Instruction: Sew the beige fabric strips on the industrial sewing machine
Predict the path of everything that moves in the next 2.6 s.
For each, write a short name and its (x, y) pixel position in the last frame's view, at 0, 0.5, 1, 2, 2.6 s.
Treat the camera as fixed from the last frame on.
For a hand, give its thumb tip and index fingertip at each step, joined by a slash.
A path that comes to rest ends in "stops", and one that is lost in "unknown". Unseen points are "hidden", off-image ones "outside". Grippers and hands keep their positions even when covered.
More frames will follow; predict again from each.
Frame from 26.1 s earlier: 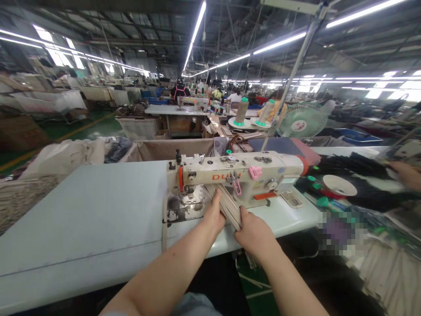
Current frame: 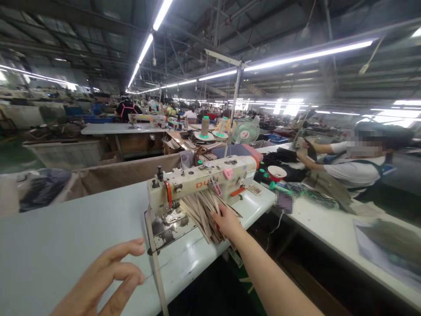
small bunch of beige fabric strips: hidden hidden (202, 252) (186, 252) (185, 251)
right hand: (207, 209)/(210, 212) (205, 203)/(207, 206) (193, 256)/(199, 257) (179, 259)/(184, 267) (177, 256)/(181, 267)

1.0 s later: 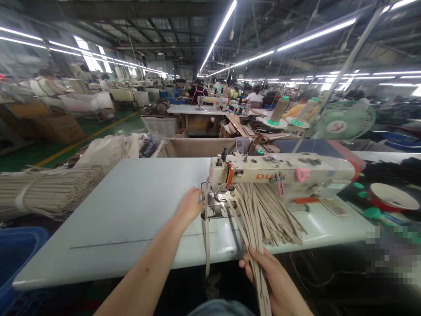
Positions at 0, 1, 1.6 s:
small bunch of beige fabric strips: (253, 246) (235, 236) (234, 234)
right hand: (244, 245)/(248, 248) (229, 239)/(230, 247) (227, 235)/(228, 246)

